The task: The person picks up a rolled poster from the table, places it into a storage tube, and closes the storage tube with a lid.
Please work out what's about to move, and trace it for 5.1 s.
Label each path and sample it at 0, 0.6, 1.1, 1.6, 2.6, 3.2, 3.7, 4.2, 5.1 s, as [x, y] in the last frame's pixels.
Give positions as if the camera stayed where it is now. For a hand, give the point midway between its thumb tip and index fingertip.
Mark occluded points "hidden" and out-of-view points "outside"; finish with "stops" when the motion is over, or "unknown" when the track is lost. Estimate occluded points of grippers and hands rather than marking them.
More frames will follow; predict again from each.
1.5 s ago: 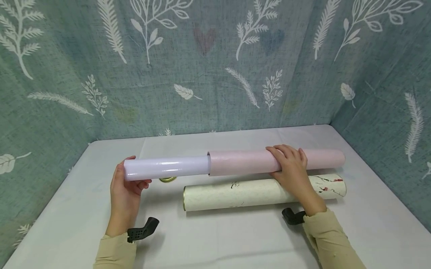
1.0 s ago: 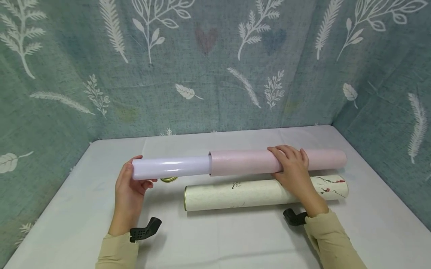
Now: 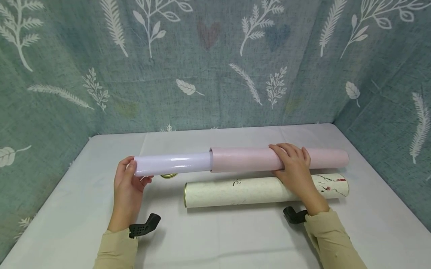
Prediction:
rolled glossy white poster: [173, 164] [174, 163] [175, 163] [176, 163] [178, 164] [180, 165] stops
left hand: [130, 160] [133, 160] [134, 158] [137, 158] [143, 160] [148, 161] [150, 161] [152, 161] [155, 161]

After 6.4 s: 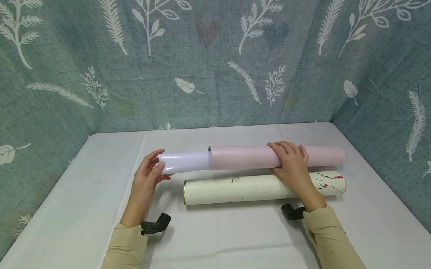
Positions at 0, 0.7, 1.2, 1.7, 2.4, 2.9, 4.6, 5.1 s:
rolled glossy white poster: [185, 162] [188, 162] [189, 162] [189, 162] [191, 161] [192, 161] [195, 161] [196, 161]
left hand: [156, 156] [165, 159] [167, 161] [167, 161] [170, 160] [170, 159] [176, 159] [178, 160]

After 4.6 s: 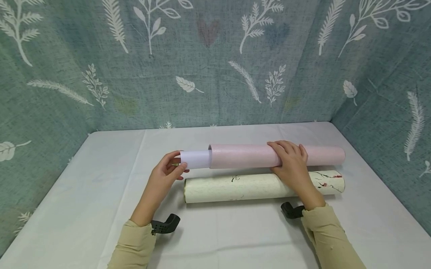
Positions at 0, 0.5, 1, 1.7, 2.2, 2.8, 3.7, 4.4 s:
left hand: [177, 158] [179, 158] [179, 158] [182, 159] [183, 160] [183, 160] [185, 159] [186, 159]

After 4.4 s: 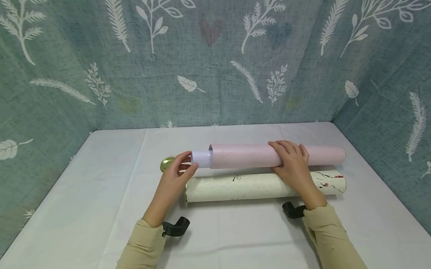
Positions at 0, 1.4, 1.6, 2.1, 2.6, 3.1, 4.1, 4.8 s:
left hand: [188, 158] [194, 160] [195, 160] [194, 160] [196, 160] [197, 160] [200, 163] [201, 163]

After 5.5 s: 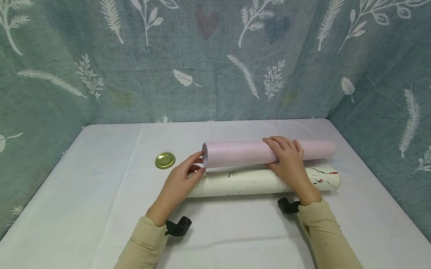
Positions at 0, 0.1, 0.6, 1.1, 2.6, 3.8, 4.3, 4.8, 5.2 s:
gold metal lid: [165, 160] [165, 160] [165, 160] [165, 160] [165, 160] [167, 171] [165, 174] [159, 169] [154, 169]
left hand: [197, 160] [198, 161] [199, 162] [194, 163] [158, 169] [159, 180] [162, 176] [157, 167] [153, 165]

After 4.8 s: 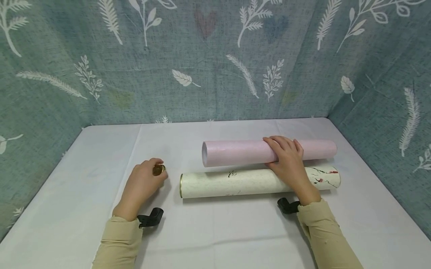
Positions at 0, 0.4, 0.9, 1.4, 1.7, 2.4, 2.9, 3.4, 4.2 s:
gold metal lid: [158, 170] [153, 169] [152, 170] [151, 168] [149, 166] [151, 164] [153, 164] [158, 162] [169, 159]
left hand: [156, 167] [152, 165] [151, 168] [150, 172] [149, 169] [149, 170] [149, 161] [157, 159] [167, 156]

